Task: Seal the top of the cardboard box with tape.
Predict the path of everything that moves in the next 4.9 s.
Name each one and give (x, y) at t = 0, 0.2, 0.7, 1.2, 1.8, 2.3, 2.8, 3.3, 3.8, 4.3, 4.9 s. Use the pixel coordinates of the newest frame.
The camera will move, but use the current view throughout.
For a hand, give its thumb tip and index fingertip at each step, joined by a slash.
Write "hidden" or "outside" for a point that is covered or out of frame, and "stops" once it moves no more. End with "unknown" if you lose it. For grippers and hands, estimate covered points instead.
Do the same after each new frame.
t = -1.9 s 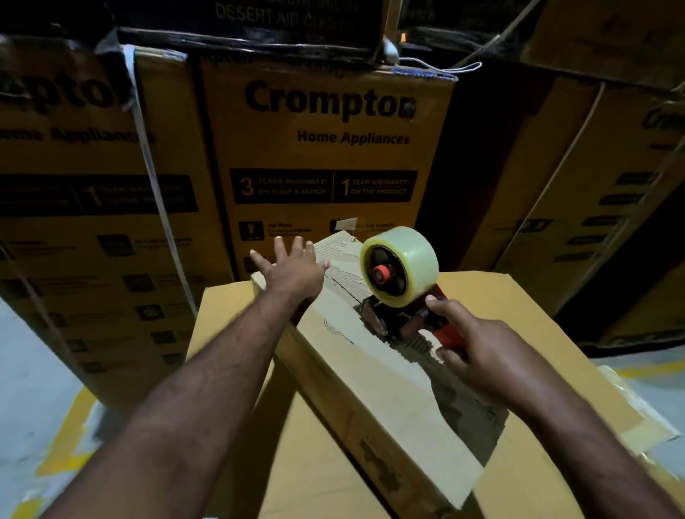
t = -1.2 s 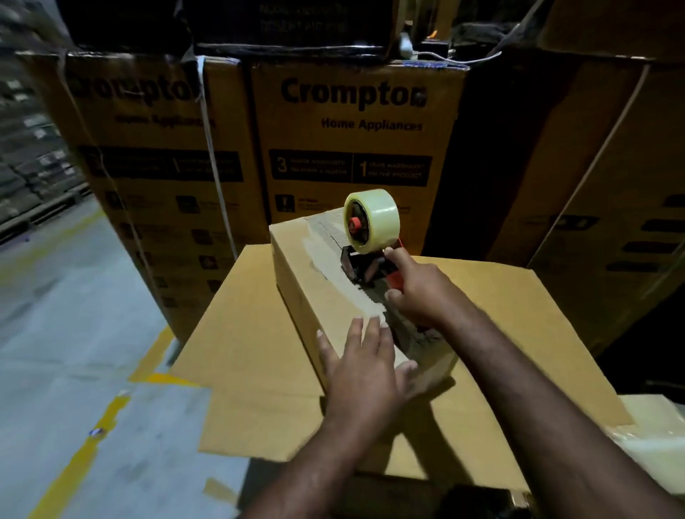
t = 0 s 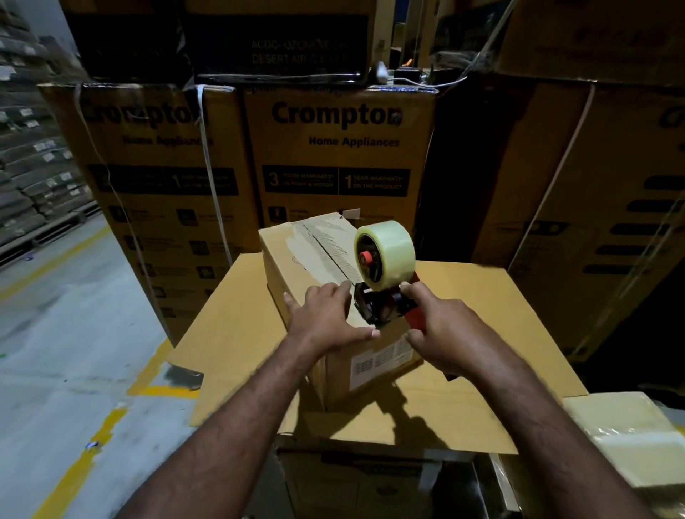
cardboard box with torn top surface: (332, 300) (333, 301) (334, 297) (337, 299) (338, 299) (339, 299) (343, 302) (347, 304) (347, 301) (348, 294) (344, 298)
red and black tape dispenser with clear tape roll: (387, 280) (393, 285) (408, 307) (422, 330) (425, 351) (430, 371) (433, 380) (431, 394) (430, 391) (419, 377) (432, 388)
left hand: (379, 327)/(350, 279) (384, 334)/(364, 280) (377, 336)/(374, 310) (375, 339)/(389, 308) (373, 341)/(394, 323) (369, 345)/(398, 334) (393, 340)/(397, 330) (397, 346)/(399, 308) (397, 351)/(400, 308) (388, 344)/(393, 301) (400, 341)/(391, 300)
right hand: (409, 325)/(403, 280) (414, 334)/(409, 286) (423, 361)/(431, 304) (425, 394)/(443, 342) (423, 420)/(436, 369) (429, 444)/(443, 396) (427, 457)/(441, 409) (427, 474)/(441, 427) (434, 468)/(443, 421) (413, 441)/(426, 404) (426, 441)/(444, 399)

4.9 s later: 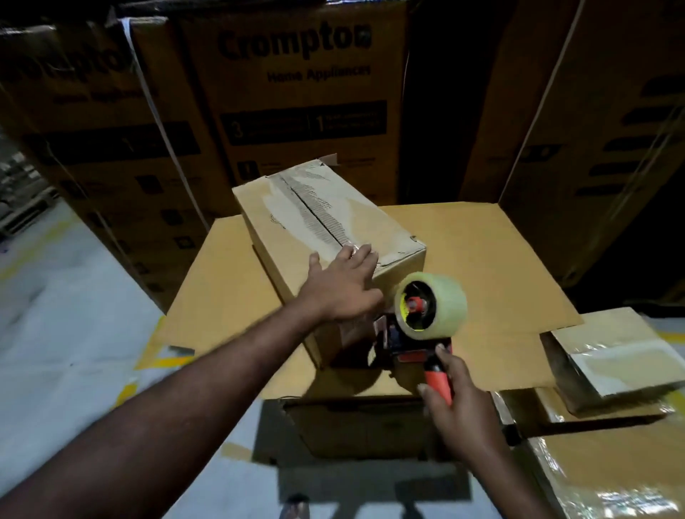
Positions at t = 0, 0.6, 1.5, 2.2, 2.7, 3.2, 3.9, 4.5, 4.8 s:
cardboard box with torn top surface: (324, 251) (325, 251) (341, 258) (337, 254) (333, 264) (316, 260) (340, 251) (282, 241) (282, 241)
red and black tape dispenser with clear tape roll: (423, 332) (485, 301) (485, 281) (465, 280) (462, 258) (444, 231) (438, 221) (402, 184) (349, 166)
left hand: (386, 289)/(375, 247) (371, 310)/(368, 257) (363, 293)/(344, 283) (340, 309)/(336, 251) (238, 266)/(261, 253) (371, 224)/(374, 206) (424, 182)/(419, 191) (367, 150)/(359, 183) (314, 179)/(315, 217)
right hand: (420, 382)/(436, 341) (465, 356)/(495, 316) (465, 337)/(499, 293) (450, 338)/(479, 288) (446, 316)/(476, 265) (422, 282)/(457, 239) (408, 265)/(445, 229) (378, 224)/(415, 188) (332, 216)/(358, 169)

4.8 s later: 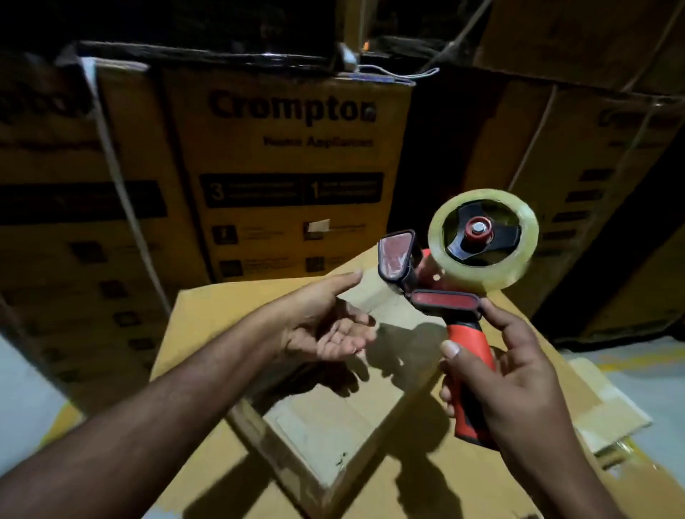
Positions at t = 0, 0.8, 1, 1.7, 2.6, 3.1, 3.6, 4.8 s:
cardboard box with torn top surface: (348, 385) (348, 385) (348, 385) (348, 385) (348, 363) (379, 394) (401, 430) (411, 428)
red and black tape dispenser with clear tape roll: (462, 289) (316, 373) (309, 383) (284, 378) (272, 371) (347, 453) (366, 473) outside
left hand: (369, 280)/(371, 324) (220, 328)/(223, 321) (209, 331)/(221, 322) (212, 337)/(224, 322) (257, 352)/(250, 338) (244, 337)/(224, 311) (323, 427)/(311, 365) (333, 413)/(295, 344)
right hand: (445, 352)/(474, 294) (323, 460)/(340, 377) (329, 485)/(326, 399) (311, 480)/(300, 393) (298, 442)/(297, 356) outside/(380, 430) outside/(401, 460) outside

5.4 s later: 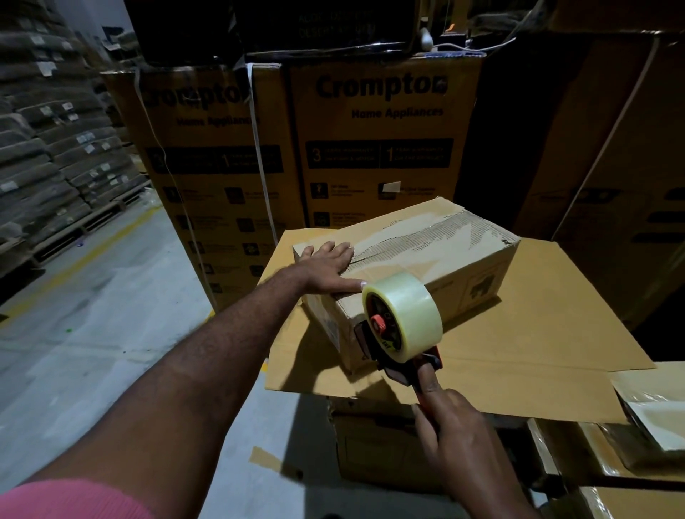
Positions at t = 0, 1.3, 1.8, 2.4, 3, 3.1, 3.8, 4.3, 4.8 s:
cardboard box with torn top surface: (405, 273) (406, 272) (403, 266) (399, 264) (398, 271) (401, 270) (395, 270) (396, 259) (387, 258)
red and black tape dispenser with clear tape roll: (401, 338) (404, 358) (386, 345) (406, 352) (447, 300) (448, 297) (433, 244) (369, 240) (362, 242)
left hand: (365, 282)/(351, 246) (367, 316)/(366, 271) (360, 338)/(363, 272) (370, 304)/(361, 264) (376, 318)/(365, 280) (384, 314)/(367, 284) (380, 314)/(365, 292) (360, 328)/(357, 294) (322, 257)/(323, 256)
right hand: (408, 407)/(440, 359) (404, 432)/(424, 375) (385, 410)/(398, 359) (393, 404)/(415, 360) (423, 356)/(462, 314) (423, 355)/(464, 311) (434, 264)/(429, 249) (365, 256)/(366, 246) (361, 257)/(360, 237)

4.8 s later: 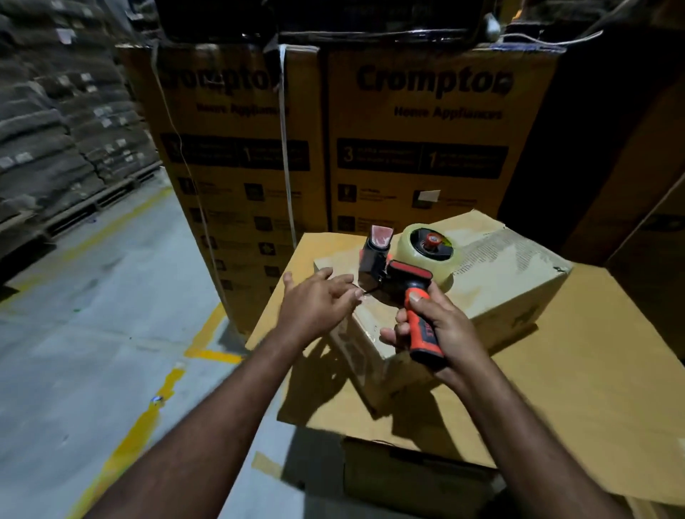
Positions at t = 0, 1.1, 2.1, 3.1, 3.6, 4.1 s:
cardboard box with torn top surface: (439, 300) (412, 305) (427, 308) stops
red and black tape dispenser with clear tape roll: (410, 278) (490, 243) (620, 248) (663, 223) (618, 235) (600, 263)
left hand: (357, 287)/(356, 283) (336, 234)/(325, 248) (480, 245)/(465, 235) (567, 233)/(581, 253) (532, 241)/(541, 247) (535, 238)/(534, 241)
right hand: (408, 297)/(408, 272) (491, 261)/(496, 234) (614, 257)/(624, 236) (632, 275)/(681, 235) (592, 288)/(637, 248) (576, 322)/(617, 275)

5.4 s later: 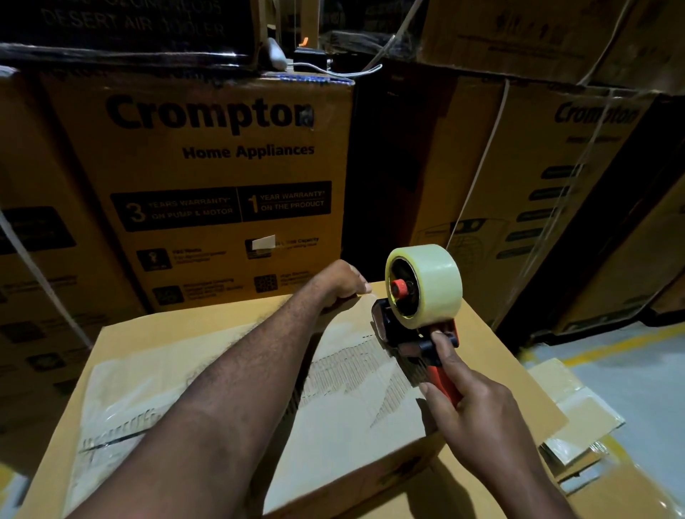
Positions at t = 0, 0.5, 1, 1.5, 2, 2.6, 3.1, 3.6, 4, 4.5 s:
cardboard box with torn top surface: (273, 412) (273, 412) (275, 406) (261, 415) (263, 440) (273, 454) (273, 464) (278, 472) (282, 470) (279, 456)
red and black tape dispenser with clear tape roll: (421, 316) (419, 310) (423, 308) (458, 347) (460, 350) (519, 427) (513, 422) (518, 473) (530, 498) (515, 506)
left hand: (370, 288)/(366, 290) (380, 278)/(371, 286) (408, 311)/(370, 309) (389, 294)/(377, 303) (406, 325)/(416, 328) (431, 345)/(438, 331) (438, 445)/(434, 360) (427, 441)/(454, 405) (425, 432)/(457, 396) (411, 448)/(452, 433)
right hand: (421, 384)/(441, 324) (423, 373)/(436, 313) (436, 374)/(434, 313) (473, 424)/(471, 354) (469, 425)/(474, 359) outside/(547, 433) (534, 518)/(541, 430) outside/(562, 489) outside outside

